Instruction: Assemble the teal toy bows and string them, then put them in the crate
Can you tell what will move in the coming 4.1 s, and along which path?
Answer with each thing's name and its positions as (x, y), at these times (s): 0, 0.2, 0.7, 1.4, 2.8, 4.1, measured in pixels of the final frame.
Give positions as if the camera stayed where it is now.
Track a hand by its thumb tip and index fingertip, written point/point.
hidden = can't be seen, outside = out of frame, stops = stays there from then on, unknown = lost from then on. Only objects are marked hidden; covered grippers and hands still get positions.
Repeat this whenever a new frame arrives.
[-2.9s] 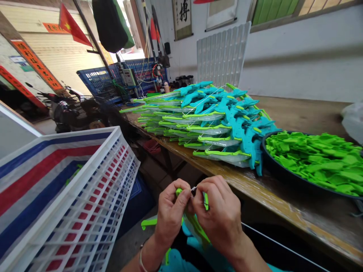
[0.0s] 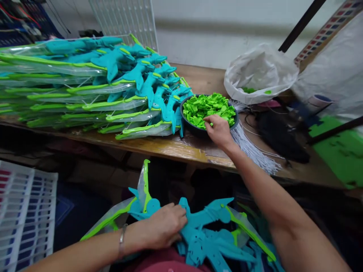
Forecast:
teal toy bow with green tips: (187, 223) (194, 222) (187, 202) (184, 202) (184, 201) (182, 207)
small green plastic cap: hidden hidden hidden (196, 195) (186, 204) (183, 210)
left hand: (181, 236)/(185, 226) (183, 221)/(188, 210) (172, 209)/(174, 199) (181, 207)/(177, 206) (185, 204)/(174, 208) (180, 212)/(174, 211)
right hand: (207, 124)/(202, 123) (210, 116)/(208, 116) (208, 109)/(215, 119) (198, 191)/(190, 193) (191, 211)/(185, 208) (183, 217)/(181, 210)

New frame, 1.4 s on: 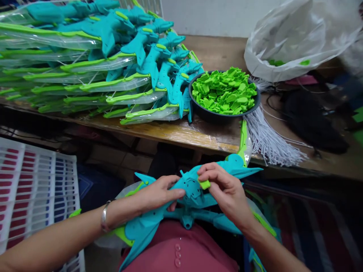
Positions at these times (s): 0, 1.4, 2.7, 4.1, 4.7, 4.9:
teal toy bow with green tips: (192, 189) (191, 189) (190, 194) (142, 150) (152, 162) (165, 171)
small green plastic cap: (205, 184) (193, 191) (190, 198) hidden hidden hidden
small green plastic cap: hidden hidden hidden hidden (214, 146) (179, 182)
left hand: (188, 194)/(184, 192) (193, 192)/(181, 194) (188, 199)/(181, 198) (134, 162)/(152, 177) (146, 175)/(162, 181) (158, 185)/(168, 193)
right hand: (207, 179)/(198, 182) (199, 198)/(193, 195) (190, 204)/(189, 197) (221, 90)/(222, 104) (220, 144)/(219, 142) (189, 176)/(187, 184)

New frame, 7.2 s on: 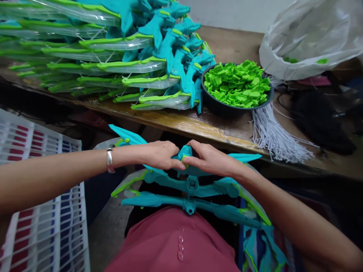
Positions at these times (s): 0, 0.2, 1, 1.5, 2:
teal toy bow with green tips: (185, 158) (184, 159) (187, 159) (186, 161) (172, 158)
small green plastic cap: (185, 159) (183, 161) hidden hidden (171, 157)
left hand: (185, 167)/(173, 163) (184, 170)/(171, 165) (189, 165)/(176, 163) (179, 164)/(179, 162) (167, 167)/(167, 161)
right hand: (183, 160)/(187, 155) (184, 167)/(186, 157) (187, 161)/(191, 158) (194, 168)/(190, 161) (214, 205)/(206, 192)

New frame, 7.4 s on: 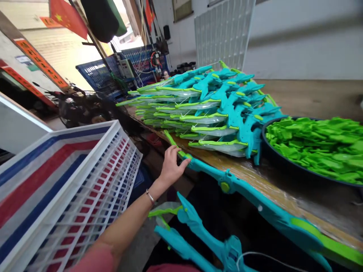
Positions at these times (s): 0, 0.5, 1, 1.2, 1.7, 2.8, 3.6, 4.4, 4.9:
teal toy bow with green tips: (228, 184) (234, 196) (245, 219) (248, 231) (226, 240) (234, 244) (246, 243) (254, 236) (259, 233)
white bowstring: hidden hidden hidden (282, 228) (232, 232) (237, 239) (272, 227) (273, 220) (284, 218)

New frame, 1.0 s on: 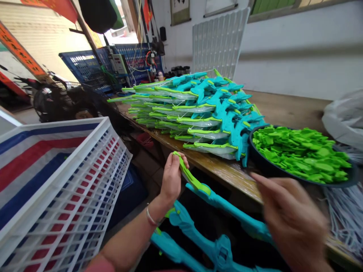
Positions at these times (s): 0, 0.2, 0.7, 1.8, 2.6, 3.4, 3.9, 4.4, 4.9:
teal toy bow with green tips: (238, 217) (244, 227) (227, 236) (235, 240) (243, 238) (248, 232) (252, 229) (258, 233) (261, 237)
white bowstring: hidden (273, 222) (233, 229) (238, 235) (265, 222) (264, 216) (273, 213) (279, 217) (279, 220)
left hand: (175, 152)/(180, 157) (162, 161)/(180, 166) (151, 183)/(166, 193) (158, 183)/(172, 192) (180, 168)/(185, 163) (189, 174)/(191, 178) (196, 179)/(197, 182) (199, 184)/(199, 186) (199, 179)/(196, 186)

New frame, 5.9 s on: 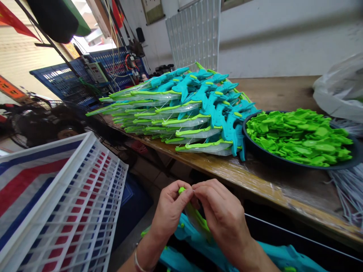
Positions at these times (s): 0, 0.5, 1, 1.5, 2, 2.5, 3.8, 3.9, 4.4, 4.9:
teal toy bow with green tips: (284, 258) (286, 262) (290, 264) (289, 266) (287, 262) (284, 258) (285, 259) stops
white bowstring: (289, 233) (292, 236) (293, 237) (293, 239) (289, 236) (286, 229) (295, 234) stops
right hand: (199, 192)/(194, 199) (197, 197)/(196, 202) (201, 196)/(196, 201) (200, 195)/(196, 205) (200, 197)/(196, 207) (201, 195)/(196, 199) (203, 194)/(202, 201) (204, 194)/(202, 202) (202, 193)/(201, 200) (211, 195)/(210, 204)

